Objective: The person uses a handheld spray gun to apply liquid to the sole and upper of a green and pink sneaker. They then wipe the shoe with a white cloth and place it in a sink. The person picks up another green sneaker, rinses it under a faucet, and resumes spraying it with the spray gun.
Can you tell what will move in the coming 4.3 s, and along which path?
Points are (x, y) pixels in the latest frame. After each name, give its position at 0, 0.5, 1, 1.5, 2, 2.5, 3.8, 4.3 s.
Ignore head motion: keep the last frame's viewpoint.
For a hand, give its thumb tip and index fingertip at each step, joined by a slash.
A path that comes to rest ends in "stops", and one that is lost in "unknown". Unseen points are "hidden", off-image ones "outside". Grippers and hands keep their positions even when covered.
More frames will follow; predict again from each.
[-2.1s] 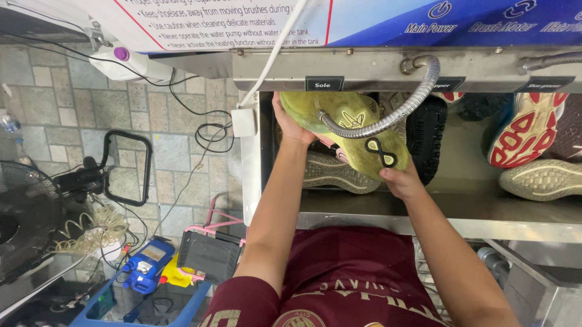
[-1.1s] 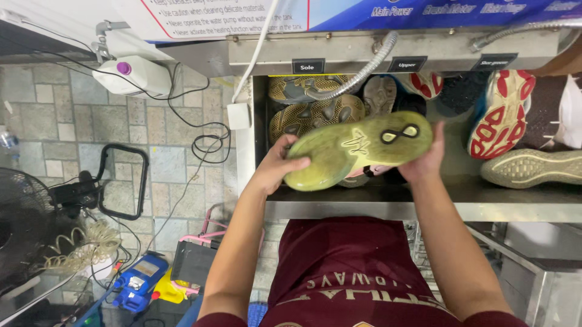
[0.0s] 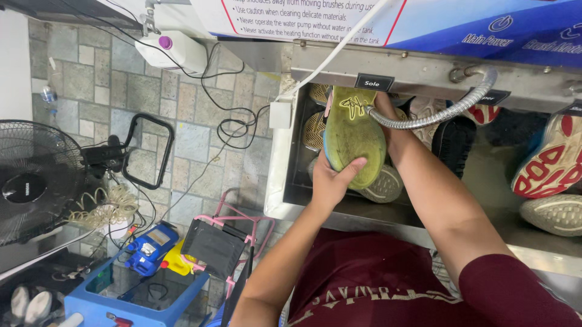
green and pink sneaker: (353, 132) (351, 155) (351, 127) (352, 154) (391, 157) (364, 124) (381, 155) (373, 158)
left hand: (362, 162)/(350, 142) (360, 199)/(348, 177) (354, 145)/(347, 131) (321, 185)/(326, 158) (331, 132)/(344, 122) (324, 85)/(349, 81) (326, 126)/(362, 116) (345, 155)/(335, 139)
right hand: (365, 76)/(347, 85) (370, 99)/(355, 106) (377, 74)/(359, 80) (412, 107)/(377, 110) (460, 160)/(431, 149) (383, 146)/(363, 137) (421, 205)/(405, 166) (433, 175)/(426, 145)

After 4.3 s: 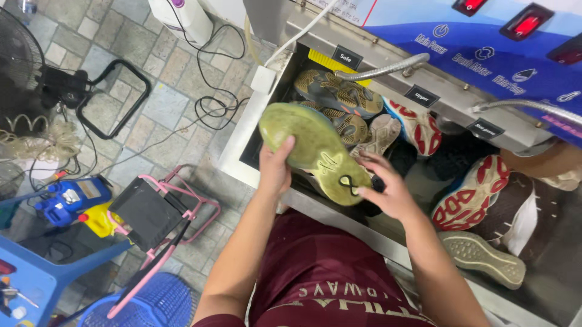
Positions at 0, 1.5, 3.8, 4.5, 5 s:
green and pink sneaker: (316, 153) (198, 127) (133, 154) (153, 151) (209, 123)
blue spray gun with white bottle: hidden hidden hidden (217, 94) (307, 164)
left hand: (291, 139)/(290, 125) (158, 146)/(164, 126) (160, 180)/(105, 155) (172, 178)/(123, 146) (222, 151)/(190, 102)
right hand: (362, 186)/(365, 158) (245, 111)/(242, 91) unknown

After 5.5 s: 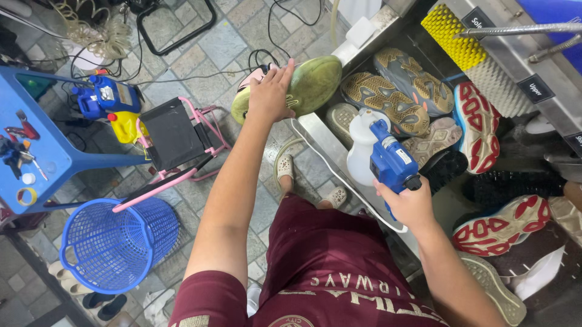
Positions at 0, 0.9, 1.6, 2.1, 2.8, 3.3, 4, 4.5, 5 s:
blue spray gun with white bottle: (386, 156) (375, 155) (367, 157) (367, 159) (358, 157) (358, 154) (356, 159) (360, 163) (363, 163)
left hand: (292, 119)/(290, 59) (297, 120)/(295, 62) (299, 120)/(299, 61) (305, 114)/(290, 68) (293, 118)/(292, 74) stops
right hand: (377, 183)/(381, 179) (368, 183)/(369, 175) (363, 186)/(363, 176) (361, 186)/(365, 174) (354, 185)/(358, 172) (355, 182)/(360, 168) (356, 185)/(361, 168) (359, 190)/(366, 172) (361, 189)/(369, 171)

